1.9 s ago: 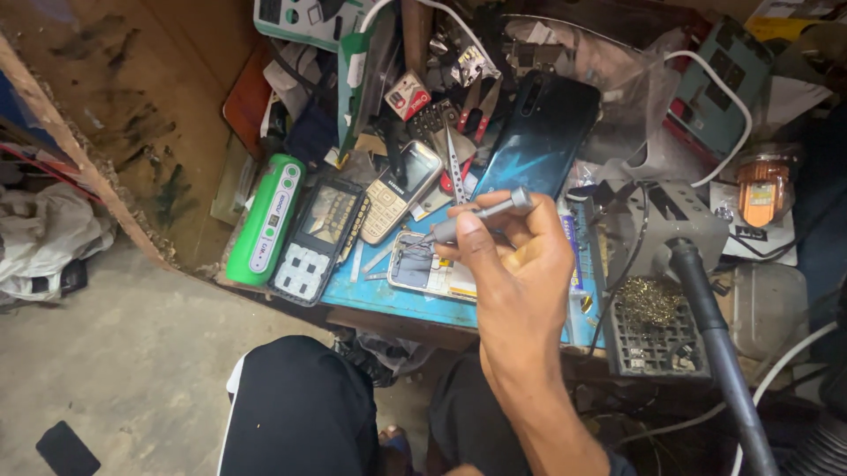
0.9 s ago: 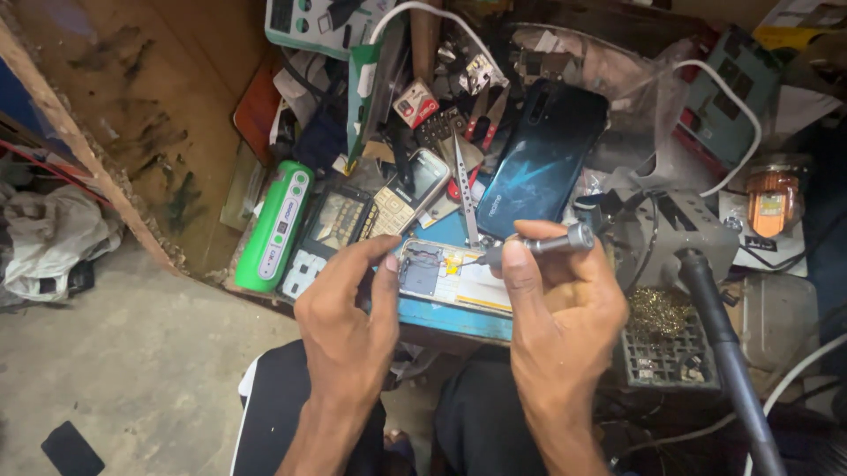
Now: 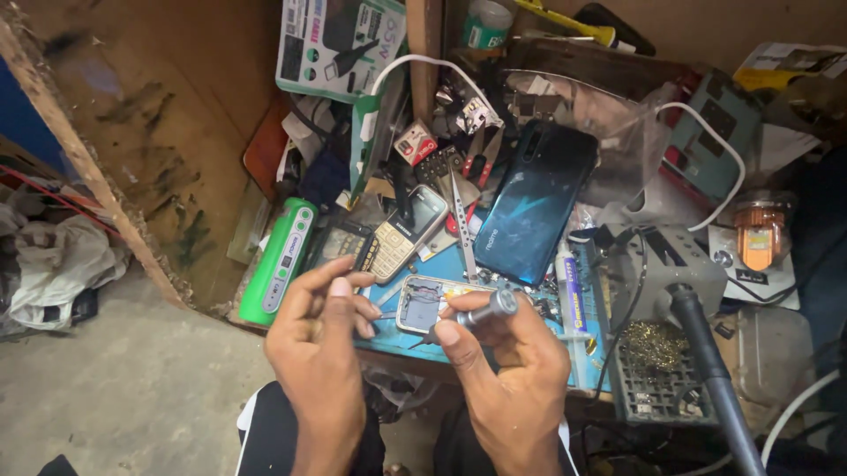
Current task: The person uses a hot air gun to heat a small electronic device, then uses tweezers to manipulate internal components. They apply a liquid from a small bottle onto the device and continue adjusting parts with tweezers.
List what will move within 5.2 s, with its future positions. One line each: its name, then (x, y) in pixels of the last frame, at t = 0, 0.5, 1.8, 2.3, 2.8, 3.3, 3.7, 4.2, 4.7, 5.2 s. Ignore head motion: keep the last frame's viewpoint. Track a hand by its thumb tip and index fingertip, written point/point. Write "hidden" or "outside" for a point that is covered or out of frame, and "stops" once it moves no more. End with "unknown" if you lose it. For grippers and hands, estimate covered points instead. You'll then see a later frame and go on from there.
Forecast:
gray precision screwdriver: (466, 321) (516, 309) (526, 301) (507, 306) (483, 306) (475, 310) (465, 309) stops
left hand: (347, 284)/(351, 262) (371, 301)/(369, 275) (427, 354)/(390, 269) (424, 350)/(391, 264) stops
right hand: (443, 326)/(457, 306) (507, 305)/(510, 287) (521, 299)/(520, 278) (495, 309)/(525, 271) (469, 311)/(487, 262) (466, 311)/(481, 261) (446, 321)/(467, 267) (450, 320)/(456, 283) (449, 320)/(452, 283) (447, 324)/(445, 288)

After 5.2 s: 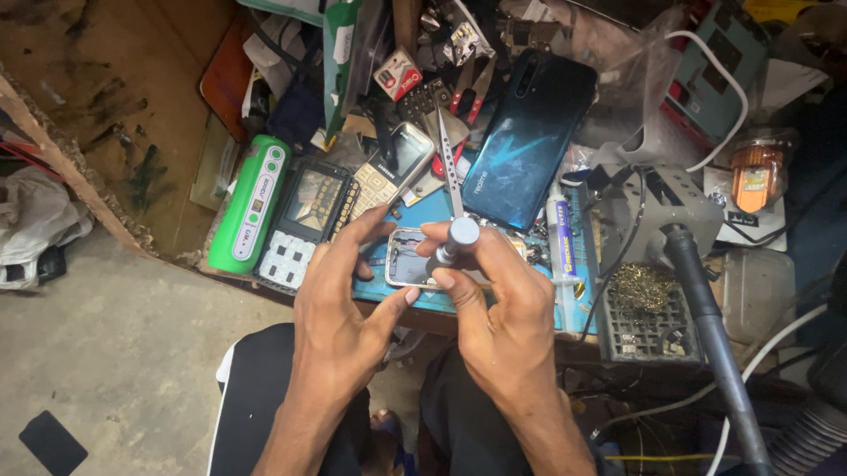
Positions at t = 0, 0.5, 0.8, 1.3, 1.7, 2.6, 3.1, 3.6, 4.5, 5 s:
gray precision screwdriver: (454, 247) (439, 261) (432, 253) (430, 252) (430, 266) (422, 246) (456, 236) (454, 247) (443, 250) (444, 251)
right hand: (437, 266)/(433, 227) (412, 278)/(419, 249) (410, 273)/(412, 239) (422, 268)/(402, 236) (396, 279)/(403, 251) (411, 267)/(396, 249) (404, 254)/(450, 219) (411, 264)/(428, 245) (410, 261)/(422, 222) (417, 265)/(421, 233)

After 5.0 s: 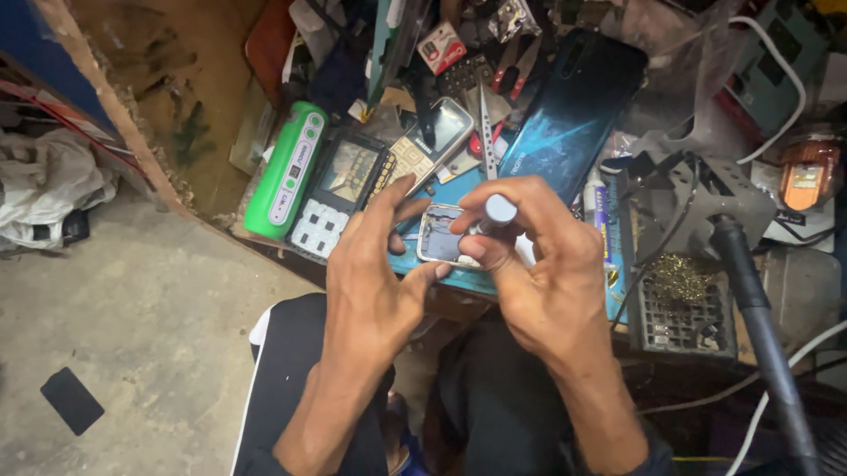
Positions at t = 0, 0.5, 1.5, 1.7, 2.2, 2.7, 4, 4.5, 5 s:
gray precision screwdriver: (491, 222) (478, 235) (483, 226) (482, 227) (483, 228) (474, 237) (476, 229) (491, 224) (492, 212)
right hand: (461, 236)/(469, 203) (495, 265)/(450, 244) (454, 242)/(455, 229) (463, 240)/(445, 231) (442, 240)/(449, 218) (442, 241)/(444, 224) (444, 243)/(453, 215) (464, 234)/(461, 217) (469, 227)/(457, 199)

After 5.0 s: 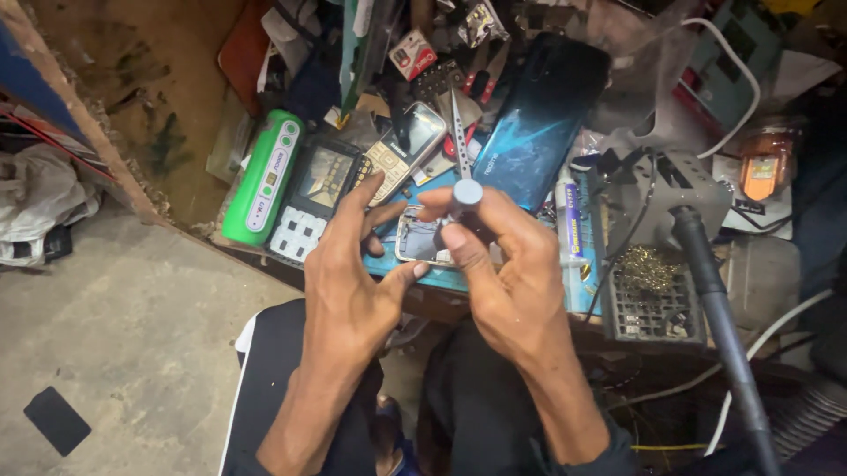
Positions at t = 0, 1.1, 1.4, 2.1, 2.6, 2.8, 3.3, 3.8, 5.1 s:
gray precision screwdriver: (462, 212) (473, 218) (454, 210) (462, 221) (464, 208) (467, 228) (450, 222) (449, 216) (503, 184)
right hand: (439, 227)/(429, 200) (435, 229)/(441, 199) (436, 225)/(432, 199) (436, 237)/(428, 215) (444, 225)/(448, 186) (422, 234)/(441, 220) (422, 241)/(425, 213) (431, 234)/(423, 207) (507, 174)/(501, 172)

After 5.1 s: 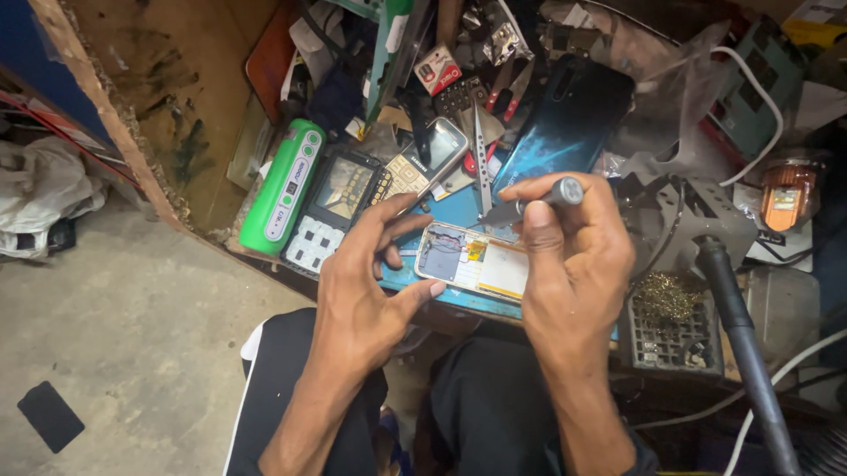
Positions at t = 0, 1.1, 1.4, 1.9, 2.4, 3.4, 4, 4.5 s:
gray precision screwdriver: (525, 204) (514, 206) (518, 205) (499, 185) (506, 191) (502, 180) (504, 187) (503, 191)
right hand: (530, 195)/(523, 192) (519, 199)/(510, 195) (520, 196)/(509, 195) (478, 192)/(491, 183) (472, 196)/(487, 191) (473, 193)/(479, 174) (463, 197)/(464, 183) (460, 195)/(464, 182)

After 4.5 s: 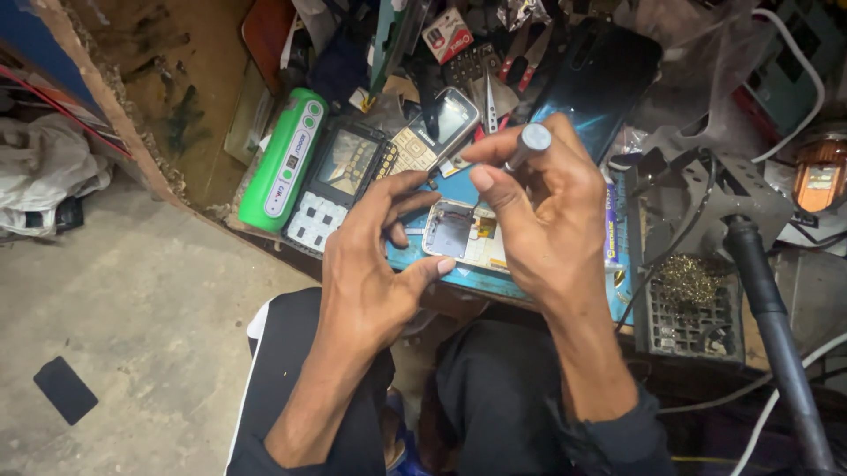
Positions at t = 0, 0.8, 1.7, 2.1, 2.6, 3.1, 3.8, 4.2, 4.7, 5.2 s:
right hand: (466, 168)/(470, 154) (468, 170)/(487, 117) (501, 160)/(511, 96) (497, 162)/(513, 111) (480, 162)/(519, 108) (505, 158)/(519, 111) (484, 161)/(501, 107) (501, 169)/(493, 110) (488, 158)/(501, 125) (495, 181)/(484, 118)

